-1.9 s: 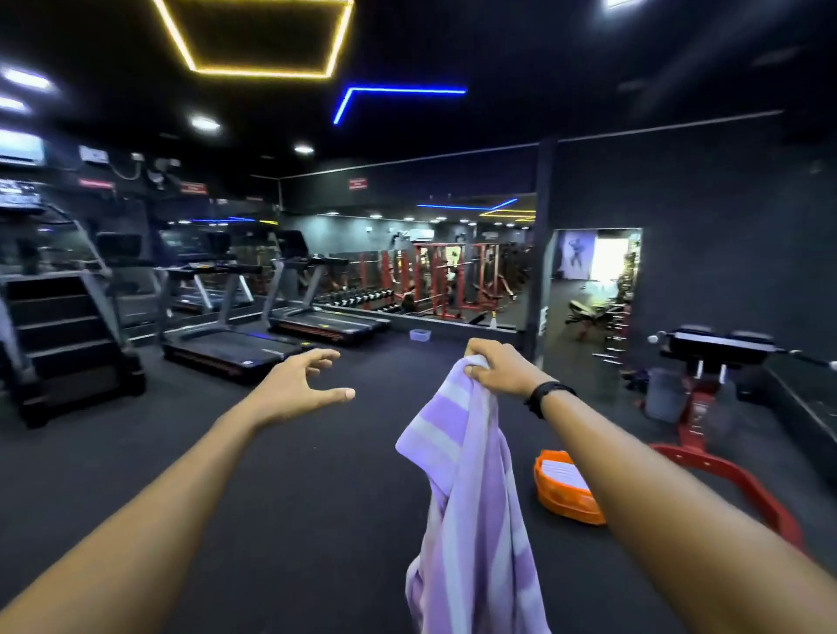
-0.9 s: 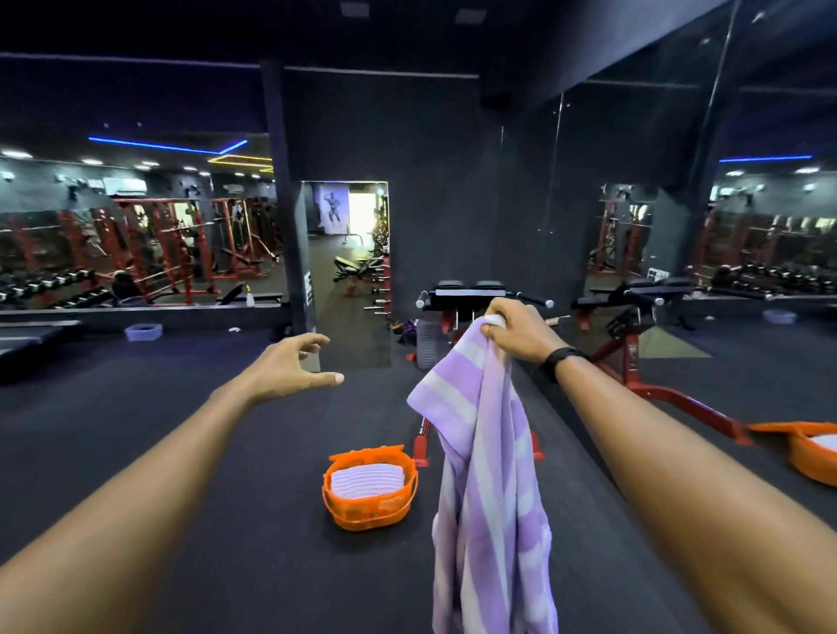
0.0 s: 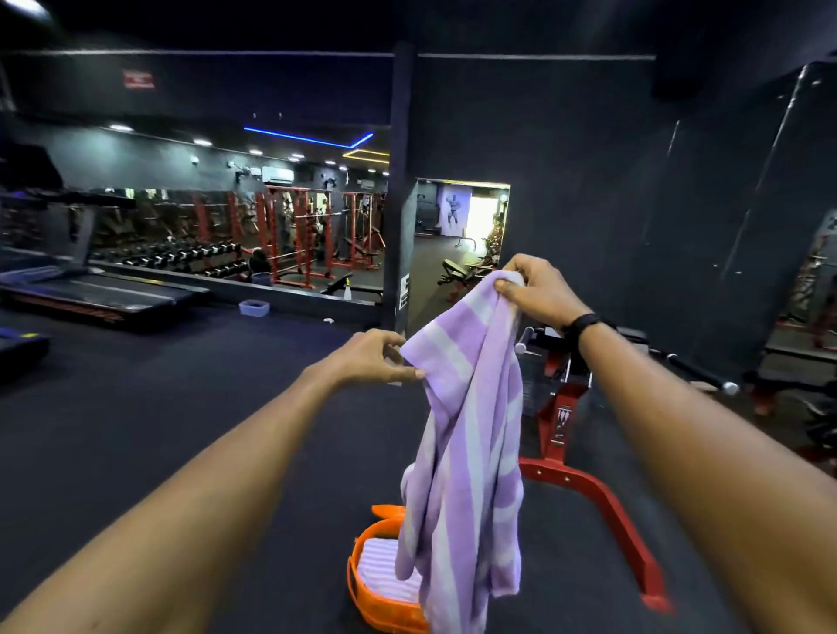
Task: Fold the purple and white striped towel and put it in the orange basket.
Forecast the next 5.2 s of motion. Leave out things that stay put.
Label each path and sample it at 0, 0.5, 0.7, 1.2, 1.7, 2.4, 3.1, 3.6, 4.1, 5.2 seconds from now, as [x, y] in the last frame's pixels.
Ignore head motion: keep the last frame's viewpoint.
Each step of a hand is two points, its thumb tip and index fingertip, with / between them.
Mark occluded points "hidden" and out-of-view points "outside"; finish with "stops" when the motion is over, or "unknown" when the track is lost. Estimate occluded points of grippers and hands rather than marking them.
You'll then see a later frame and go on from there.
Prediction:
purple and white striped towel: [468, 444] [421, 369] [401, 365] [372, 336] [386, 336] [404, 335] [381, 334] [393, 347] [408, 344] [398, 332]
left hand: [424, 372]/[409, 363] [412, 258]/[417, 265] [415, 261]/[420, 268] [367, 208]/[374, 211] [408, 278]/[395, 270] [421, 263]/[411, 254] [376, 242]/[363, 249] [368, 252]/[370, 258] [418, 268]/[415, 274] [365, 247]/[363, 245]
right hand: [500, 283]/[504, 287] [445, 290]/[452, 287] [417, 276]/[424, 276] [420, 306]/[419, 304] [421, 266]/[421, 271] [435, 268]/[432, 270] [448, 282]/[449, 283] [432, 263]/[445, 272] [422, 271]/[421, 272] [449, 333]/[462, 324]

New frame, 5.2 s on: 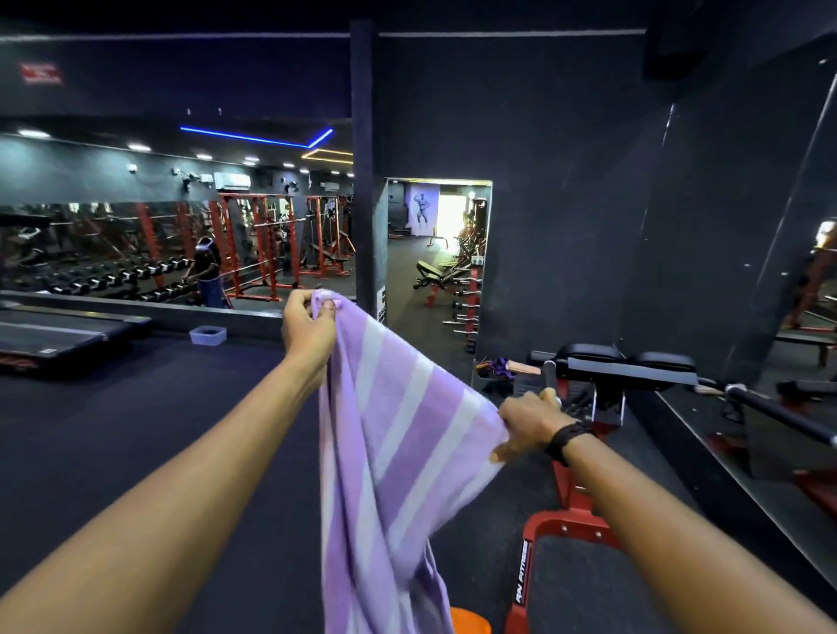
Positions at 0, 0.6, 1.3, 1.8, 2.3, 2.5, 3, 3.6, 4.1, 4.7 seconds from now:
purple and white striped towel: [399, 464] [395, 466] [412, 496] [436, 381] [437, 425] [443, 418] [430, 449] [442, 462] [452, 472] [429, 463]
left hand: [327, 303]/[322, 301] [288, 308]/[288, 318] [313, 334]/[309, 341] [372, 320]/[357, 295] [354, 366]/[360, 359] [343, 343]/[354, 325] [320, 374]/[344, 351] [313, 361]/[342, 370] [356, 394]/[365, 389] [373, 395]/[351, 390]
right hand: [490, 452]/[510, 432] [518, 337]/[532, 348] [522, 373]/[540, 356] [543, 348]/[541, 322] [553, 374]/[540, 376] [560, 345]/[551, 335] [571, 376]/[547, 369] [569, 343]/[560, 352] [577, 348]/[563, 357] [537, 376]/[550, 378]

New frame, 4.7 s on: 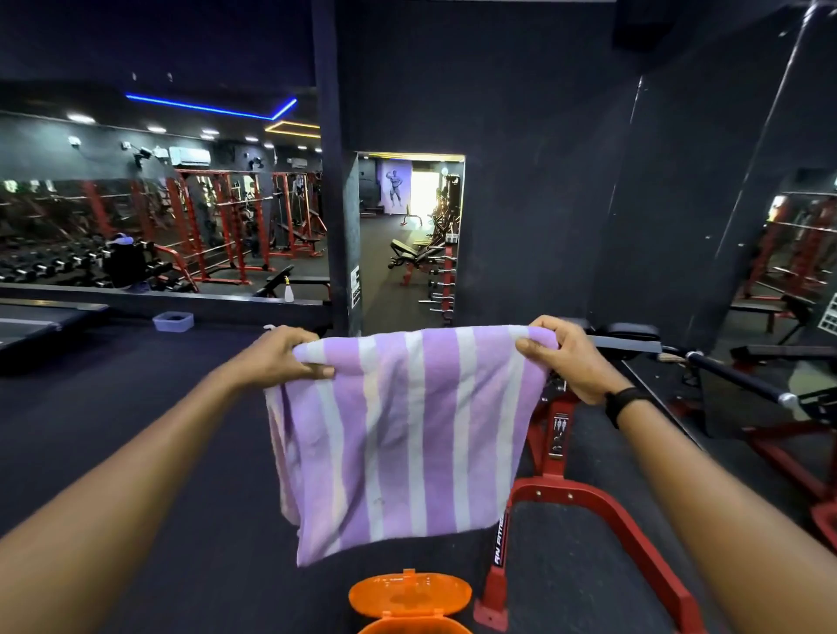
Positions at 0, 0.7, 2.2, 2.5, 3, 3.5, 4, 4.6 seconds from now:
purple and white striped towel: [405, 438] [412, 456] [452, 434] [459, 477] [519, 537] outside outside outside
left hand: [346, 373]/[323, 369] [407, 326]/[401, 347] [302, 374]/[294, 350] [311, 431]/[303, 395] [350, 496]/[342, 471] outside/[383, 608] outside outside
right hand: [511, 347]/[524, 349] [400, 354]/[410, 356] [439, 365]/[465, 367] [455, 422]/[483, 419] [485, 513]/[501, 502] outside/[436, 619] outside outside

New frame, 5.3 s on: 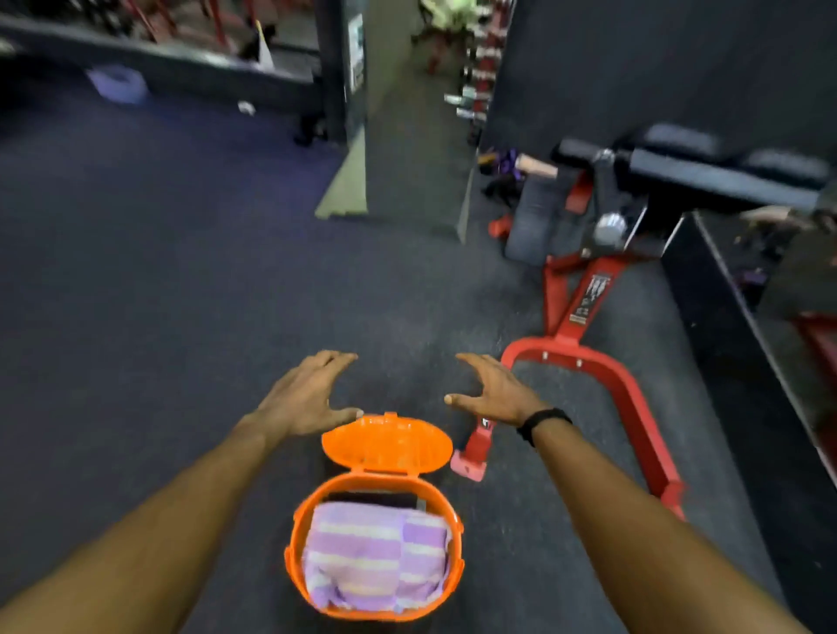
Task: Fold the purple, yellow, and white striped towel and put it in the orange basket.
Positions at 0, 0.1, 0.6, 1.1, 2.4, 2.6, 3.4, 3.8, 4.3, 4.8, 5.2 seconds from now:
left hand: [364, 402]/[353, 338] [357, 345]/[338, 277] [384, 59]/outside unknown
right hand: [449, 393]/[464, 347] [471, 343]/[488, 294] [805, 93]/[810, 19] unknown

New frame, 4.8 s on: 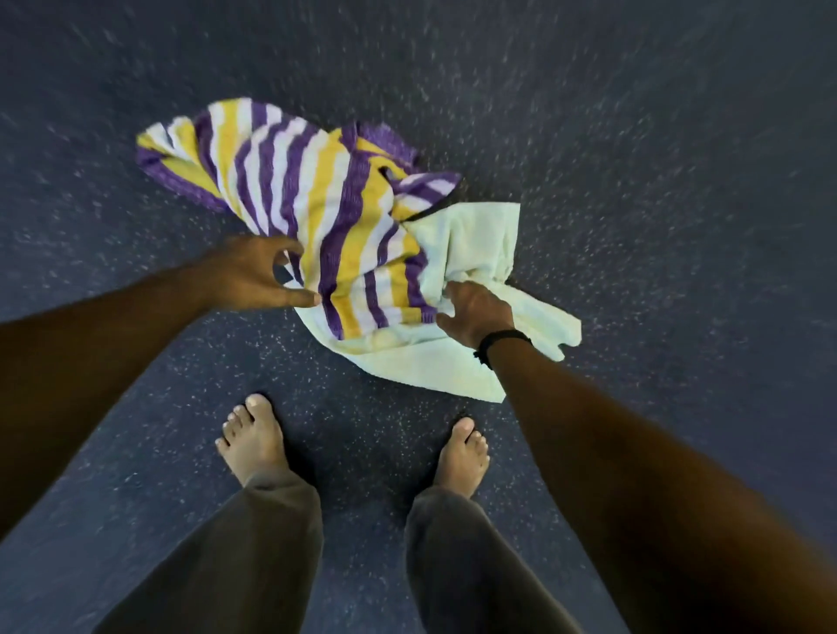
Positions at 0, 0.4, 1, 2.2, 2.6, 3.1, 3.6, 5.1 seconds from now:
left hand: [332, 306]/[310, 260] [323, 290]/[308, 243] unknown
right hand: [434, 314]/[445, 294] [408, 291]/[417, 280] unknown

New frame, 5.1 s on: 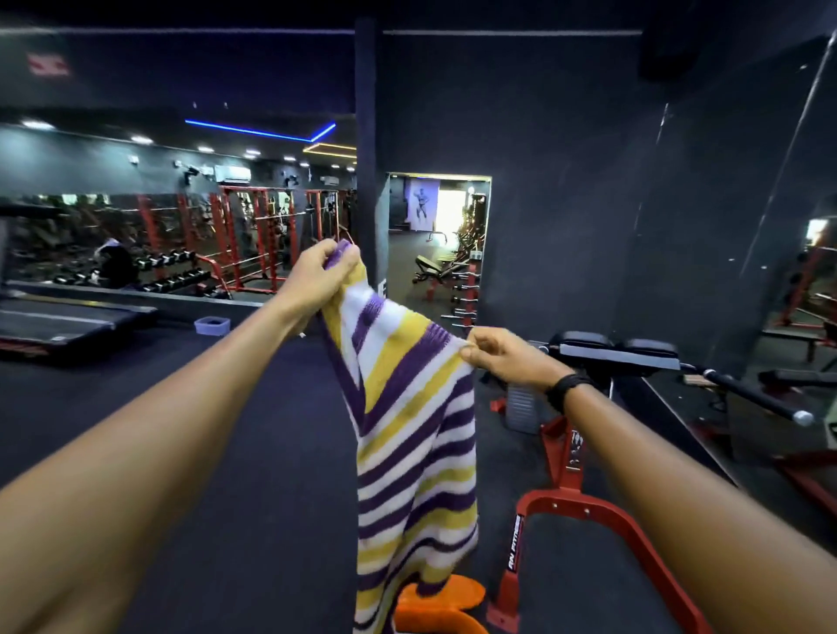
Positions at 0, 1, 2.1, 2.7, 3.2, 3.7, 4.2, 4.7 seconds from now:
purple, yellow and white striped towel: [412, 438] [399, 409] [417, 455] [434, 453] [414, 431] [411, 438] [435, 456] [460, 428]
left hand: [359, 248]/[349, 268] [376, 250]/[371, 266] [418, 304]/[417, 306] [444, 321]/[453, 318] [392, 282]/[405, 282] [323, 292]/[333, 290] [371, 314]/[356, 321] [421, 311]/[414, 314]
right hand: [462, 355]/[472, 360] [437, 421]/[431, 416] [417, 329]/[430, 316] [446, 301]/[458, 321] [465, 410]/[491, 404] [518, 329]/[530, 342] [521, 324]/[535, 319] [548, 330]/[547, 324]

